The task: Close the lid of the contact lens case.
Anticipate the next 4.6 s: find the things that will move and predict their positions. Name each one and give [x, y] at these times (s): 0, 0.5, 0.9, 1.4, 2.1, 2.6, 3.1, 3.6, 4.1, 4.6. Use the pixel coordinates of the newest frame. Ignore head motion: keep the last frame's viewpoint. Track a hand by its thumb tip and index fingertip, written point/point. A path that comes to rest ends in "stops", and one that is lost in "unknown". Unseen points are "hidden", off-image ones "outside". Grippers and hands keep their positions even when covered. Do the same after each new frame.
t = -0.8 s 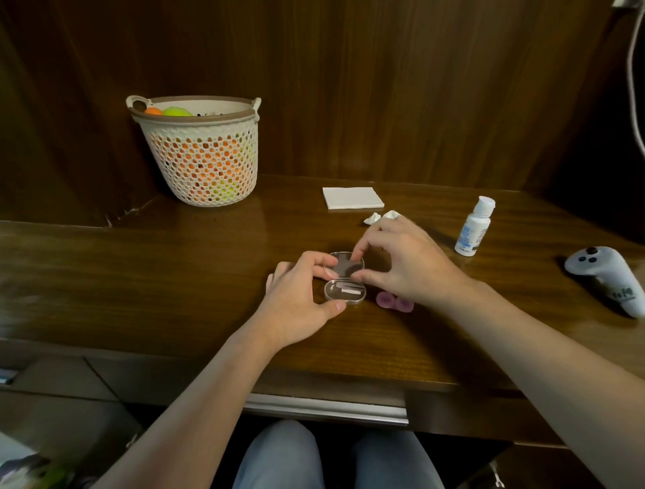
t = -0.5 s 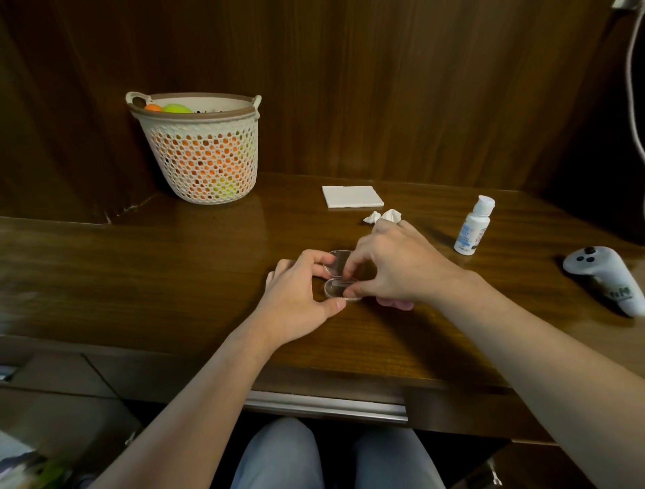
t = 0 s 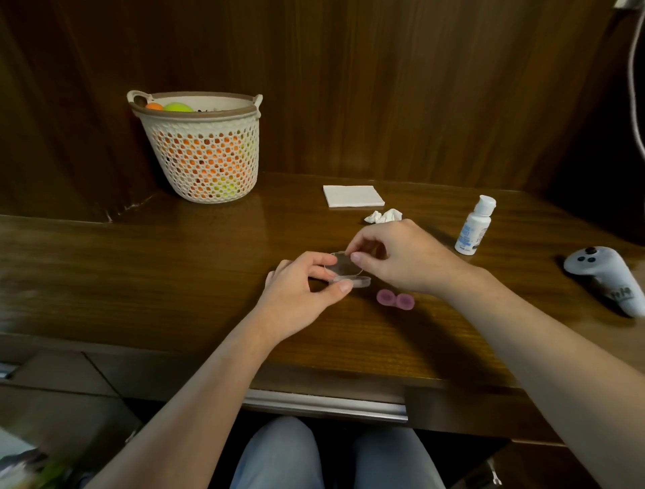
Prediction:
clear plastic hinged case: [348, 274] [346, 284] [350, 283] [356, 277] [352, 273] [354, 274] [353, 274] [356, 276] [356, 275] [364, 281]
pink double-well contact lens holder: [395, 299] [395, 299] [395, 299] [395, 299] [353, 283] [354, 287] [353, 286] [357, 286] [357, 286] [363, 284]
left hand: [344, 276]/[334, 254] [348, 291]/[337, 257] [349, 288]/[343, 261] [344, 285]/[344, 263] [341, 284]/[344, 261] [344, 286]/[345, 261] [343, 287]/[344, 261] [346, 285]/[344, 261] [352, 284]/[338, 235] [350, 283]/[355, 259]
right hand: [350, 255]/[343, 253] [343, 283]/[346, 282] [350, 281]/[354, 281] [388, 313]/[388, 286] [358, 286]/[356, 278] [359, 288]/[357, 282] [357, 287]/[353, 281] [371, 267]/[369, 250] [358, 284]/[367, 251] [370, 288]/[368, 265]

